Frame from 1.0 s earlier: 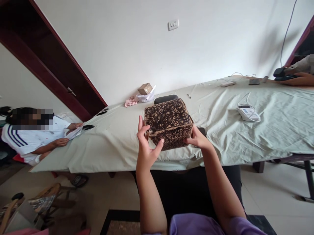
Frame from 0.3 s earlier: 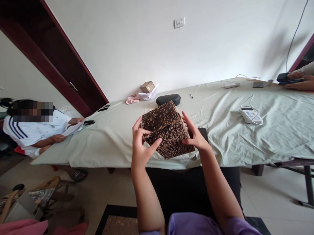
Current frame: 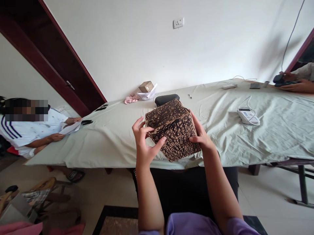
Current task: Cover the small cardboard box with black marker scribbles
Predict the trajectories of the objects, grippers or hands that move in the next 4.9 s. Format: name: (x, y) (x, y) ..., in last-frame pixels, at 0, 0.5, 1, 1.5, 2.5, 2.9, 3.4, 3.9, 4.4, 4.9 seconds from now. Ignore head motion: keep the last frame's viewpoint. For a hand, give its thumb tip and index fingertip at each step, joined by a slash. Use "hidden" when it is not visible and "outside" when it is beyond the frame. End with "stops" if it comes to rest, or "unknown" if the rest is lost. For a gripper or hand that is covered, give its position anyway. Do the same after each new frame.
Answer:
scribbled cardboard box: (173, 131) (168, 134) (157, 138) (161, 139) (162, 138) (163, 139) (170, 141) stops
black marker: hidden hidden (178, 134) (182, 134) (194, 141) (196, 126) (188, 139) (190, 139) (194, 140) (194, 138)
black marker cap: hidden hidden (173, 132) (178, 131) (184, 137) stops
left hand: (164, 137)/(154, 132) (156, 132)/(142, 119) (148, 133)/(138, 126) (152, 133)/(142, 124) (153, 133)/(145, 123) (155, 133)/(147, 123) (165, 135)/(155, 121) (170, 137)/(158, 120) (167, 136)/(156, 120) (167, 136)/(157, 120)
right hand: (189, 139)/(187, 110) (180, 126)/(179, 115) (179, 136)/(179, 135) (181, 134)/(181, 136) (187, 140)/(182, 136) (189, 125)/(191, 124) (177, 133)/(176, 132) (180, 132)/(179, 131) (184, 132)/(182, 133) (185, 132)/(183, 133)

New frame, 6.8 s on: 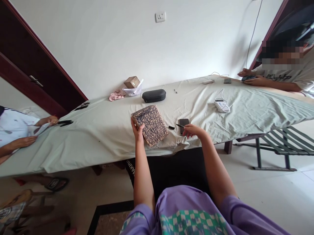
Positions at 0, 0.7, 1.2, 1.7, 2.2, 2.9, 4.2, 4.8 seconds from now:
black marker: (184, 128) (178, 131) (172, 133) (168, 129) (172, 121) hidden (170, 126) (170, 126)
black marker cap: (171, 127) (171, 127) (168, 128) (166, 127) (172, 120) hidden (167, 121) (167, 121)
black smartphone: (184, 125) (184, 125) (184, 125) (184, 125) (184, 125) (184, 125) (176, 104) (147, 124)
right hand: (184, 130)/(182, 131) (181, 135)/(179, 134) (174, 137)/(174, 134) (169, 128)/(169, 128) (170, 121)/(171, 124) unknown

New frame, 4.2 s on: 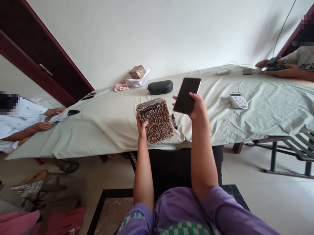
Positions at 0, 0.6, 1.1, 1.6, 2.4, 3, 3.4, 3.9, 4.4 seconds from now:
scribbled cardboard box: (156, 121) hidden hidden (155, 116) (152, 113) (157, 113) (156, 107) (153, 105) (161, 101)
black smartphone: (187, 96) (149, 120) (156, 116) (179, 107) (198, 119) stops
right hand: (189, 93)/(184, 90) (153, 110)/(142, 110) (159, 108)/(149, 107) (182, 101)/(177, 104) (181, 105)/(177, 109) (165, 117)/(165, 104) (162, 126)/(162, 97) (166, 118)/(166, 98) (181, 117)/(168, 100)

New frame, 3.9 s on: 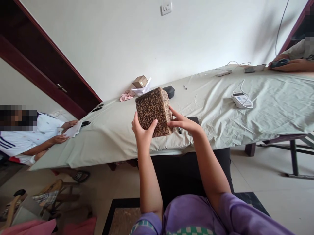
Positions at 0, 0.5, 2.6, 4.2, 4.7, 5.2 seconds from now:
scribbled cardboard box: (154, 112) (161, 108) (165, 110) (166, 115) (168, 115) (163, 112)
left hand: (156, 120)/(139, 111) (151, 123)/(139, 108) (154, 123)/(147, 108) (156, 121)/(153, 110) (158, 121)/(155, 110) (153, 118)/(155, 114)
right hand: (167, 123)/(167, 105) (182, 121)/(168, 107) unknown

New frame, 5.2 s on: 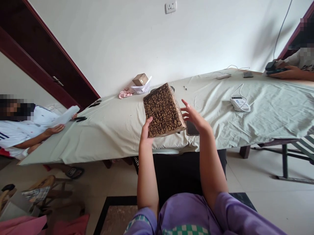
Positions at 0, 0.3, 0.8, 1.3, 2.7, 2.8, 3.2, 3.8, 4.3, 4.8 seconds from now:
scribbled cardboard box: (164, 111) (156, 120) (161, 120) (160, 121) (166, 126) (166, 126) (156, 122) stops
black marker: hidden (175, 123) (180, 119) hidden (189, 116) (189, 115) (196, 108) (191, 114) (185, 126) (178, 126)
left hand: (153, 116)/(155, 113) (153, 124)/(136, 115) (156, 126)/(143, 115) (155, 126)/(144, 116) (159, 131)/(154, 118) (159, 131)/(154, 117) (152, 128)/(143, 117) stops
right hand: (185, 106)/(181, 100) (175, 124)/(176, 121) (179, 119)/(178, 120) unknown

